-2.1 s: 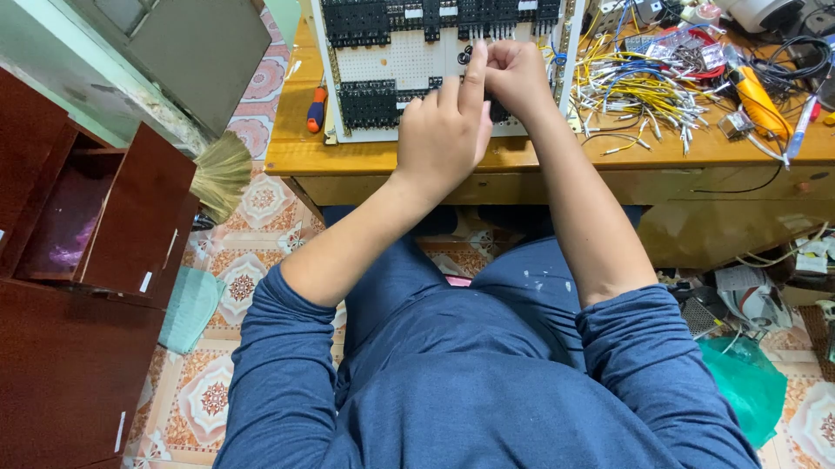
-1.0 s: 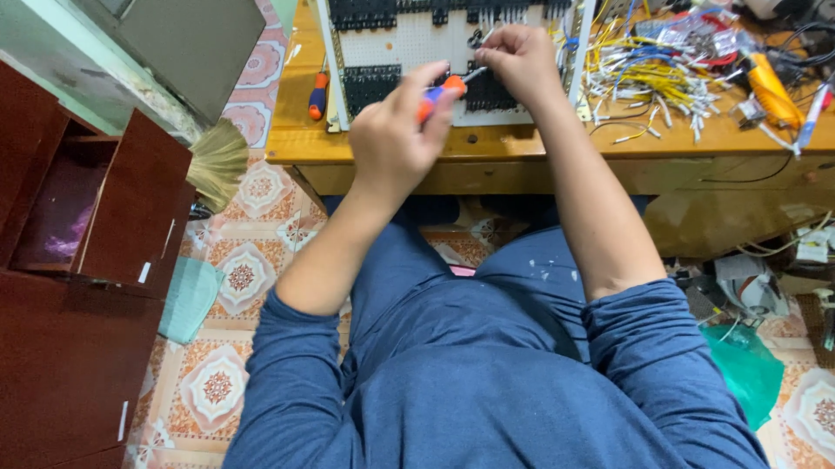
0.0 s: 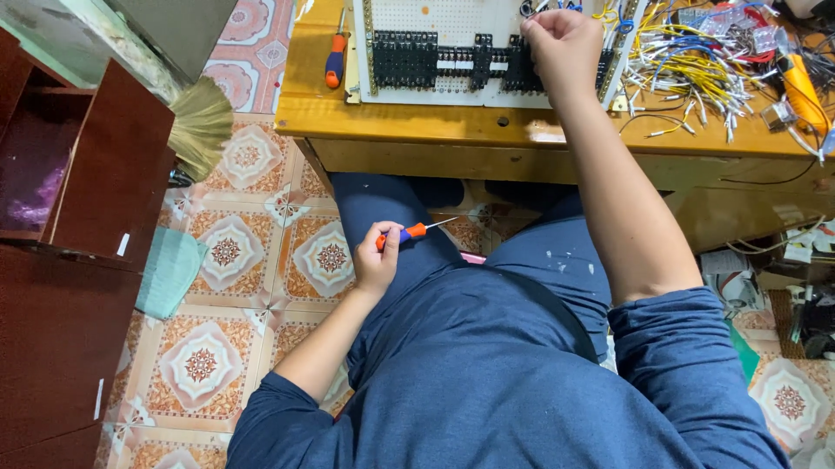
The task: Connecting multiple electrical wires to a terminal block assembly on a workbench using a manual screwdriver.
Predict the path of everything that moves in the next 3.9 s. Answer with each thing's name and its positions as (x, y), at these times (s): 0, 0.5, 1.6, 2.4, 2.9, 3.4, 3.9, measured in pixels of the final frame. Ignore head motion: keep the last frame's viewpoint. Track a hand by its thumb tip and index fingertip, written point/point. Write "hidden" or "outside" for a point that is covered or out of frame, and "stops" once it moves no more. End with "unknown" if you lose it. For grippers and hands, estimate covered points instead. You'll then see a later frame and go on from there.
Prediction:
orange and blue screwdriver: (410, 233) (411, 234) (509, 78) (524, 56) (533, 43) (541, 44) hidden
coiled black wire with white ends: (527, 10) (518, 22) (513, 24) (517, 7) (524, 6) outside (524, 2)
left hand: (393, 230)/(400, 228) (396, 232)/(401, 229) (519, 92)/(508, 72) (544, 63)/(548, 51) (522, 68)/(560, 39) (541, 68)/(570, 48) (537, 70)/(557, 57)
right hand: (526, 20)/(524, 34) (520, 29)/(524, 38) (512, 30)/(519, 39) (516, 32)/(516, 38) stops

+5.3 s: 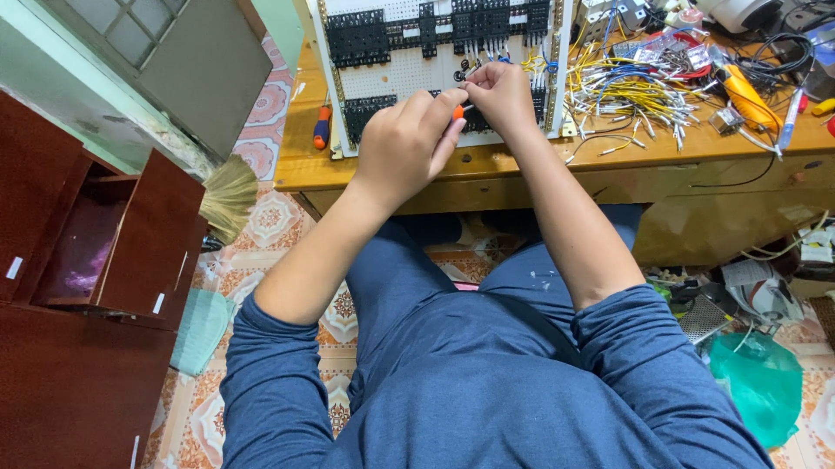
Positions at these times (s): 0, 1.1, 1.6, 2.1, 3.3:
orange and blue screwdriver: (458, 113) (332, 158) (383, 244) (387, 247) (414, 55)
left hand: (458, 119)/(459, 95) (345, 172)/(361, 153) (392, 253)/(397, 244) (396, 256)/(400, 246) (412, 70)/(409, 42)
right hand: (464, 83)/(465, 89) (463, 83)/(466, 90) (477, 78)/(472, 72) (468, 59)/(469, 65) (475, 58)/(466, 39)

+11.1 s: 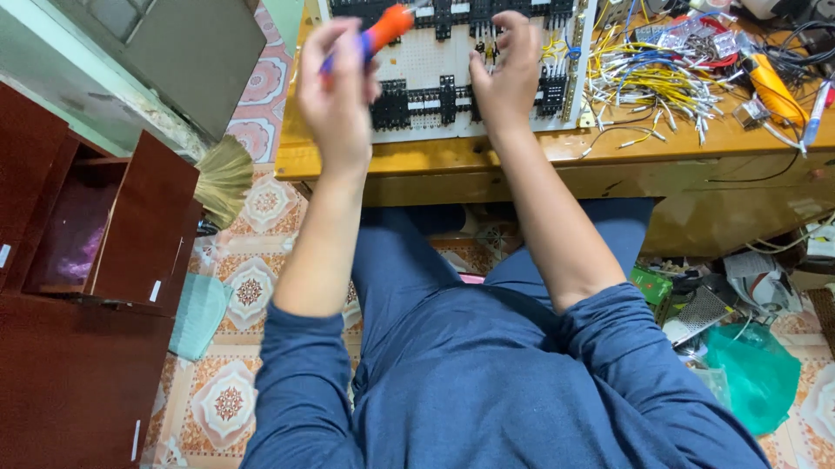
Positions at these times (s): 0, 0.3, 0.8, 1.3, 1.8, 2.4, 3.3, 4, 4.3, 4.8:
orange and blue screwdriver: (378, 33) (401, 210) (425, 230) (429, 229) (426, 229) (424, 231) (428, 231) (430, 231) (427, 229) (464, 230)
short black wire with white ends: hidden hidden hidden hidden hidden hidden hidden (643, 39) (588, 93) (482, 198)
left hand: (352, 46)/(358, 34) (407, 221)/(418, 204) (432, 240)/(440, 235) (436, 240)/(443, 234) (435, 240)/(442, 232) (433, 237)/(440, 230) (436, 239)/(442, 234) (437, 239)/(444, 232) (434, 234)/(440, 223) (463, 236)/(475, 234)
right hand: (480, 55)/(495, 27) (558, 247)/(566, 259) outside outside outside (724, 53)/(725, 60) (624, 62)/(613, 64) (632, 37)/(626, 39) outside (489, 198)/(492, 203)

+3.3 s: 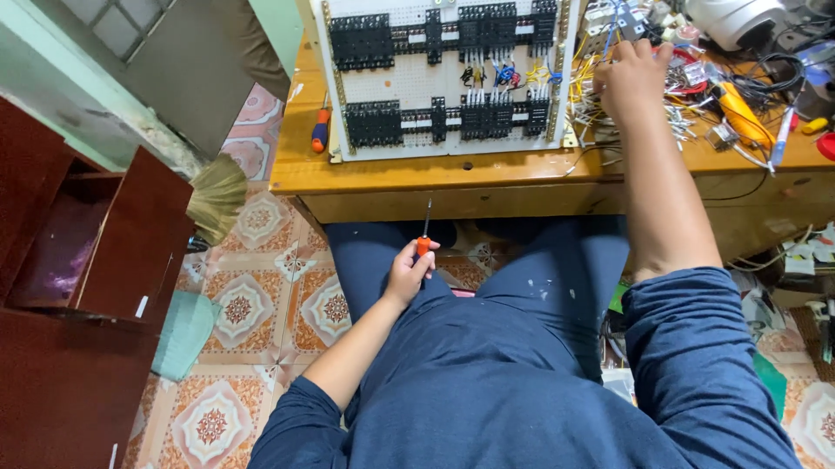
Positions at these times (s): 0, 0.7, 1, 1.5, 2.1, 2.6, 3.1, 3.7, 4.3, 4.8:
orange and blue screwdriver: (423, 245) (424, 245) (421, 243) (458, 244) (466, 277) (468, 277) (475, 276) (483, 274) hidden hidden
short black wire with white ends: hidden (624, 66) (574, 114) (476, 211) (462, 252) (464, 255) (481, 262) (482, 271) (480, 271) (503, 293)
left hand: (431, 253)/(437, 248) (432, 253)/(438, 247) (428, 248)/(435, 238) (457, 249)/(469, 248) (464, 255)/(469, 286) (468, 260)/(470, 287) (473, 266)/(469, 296) (474, 264)/(473, 293) (488, 278)/(473, 294) (502, 312)/(485, 317)
right hand: (607, 87)/(597, 88) (614, 64)/(608, 66) outside (482, 211)/(485, 215) (475, 252)/(459, 247) (471, 252)/(456, 247) (470, 273)/(456, 262) (476, 297)/(469, 260) (489, 284)/(489, 287) (502, 294)/(510, 294)

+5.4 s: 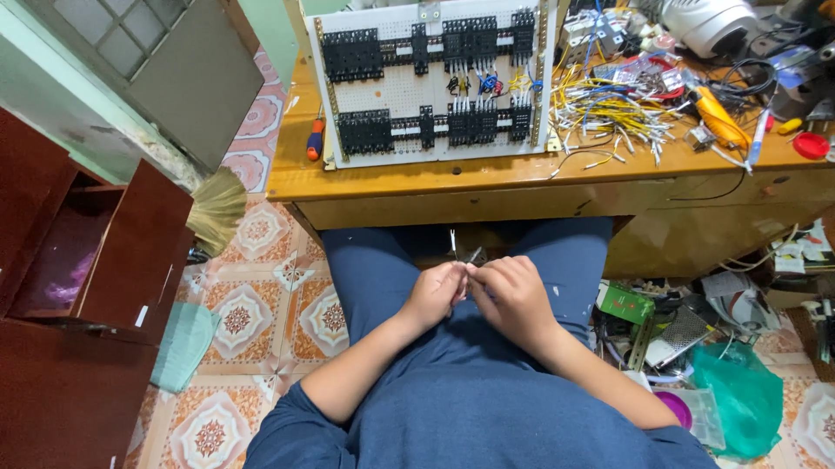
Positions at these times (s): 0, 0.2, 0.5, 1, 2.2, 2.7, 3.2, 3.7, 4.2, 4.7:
orange and blue screwdriver: (463, 271) (457, 284) hidden hidden (476, 305) (492, 321) (508, 337) (482, 303) (483, 307) (493, 301)
short black wire with white ends: (461, 262) (465, 270) (487, 295) (496, 301) (481, 299) (493, 316) (508, 324) (490, 294) (495, 293) (501, 297)
left hand: (459, 263)/(463, 290) (459, 255)/(467, 286) (488, 307)/(481, 327) (497, 301)/(489, 317) (475, 282)/(487, 301) (488, 308)/(481, 326) (506, 334)/(493, 337) (486, 282)/(488, 299) (491, 288)/(491, 307) (497, 299)/(492, 303)
right hand: (472, 280)/(471, 277) (476, 286)/(473, 283) (500, 301)/(495, 299) (508, 310)/(507, 307) (495, 321)/(495, 322) (497, 318)/(498, 317) (508, 320)/(515, 320) (497, 307)/(494, 305) (506, 300)/(502, 290) (503, 310)/(504, 295)

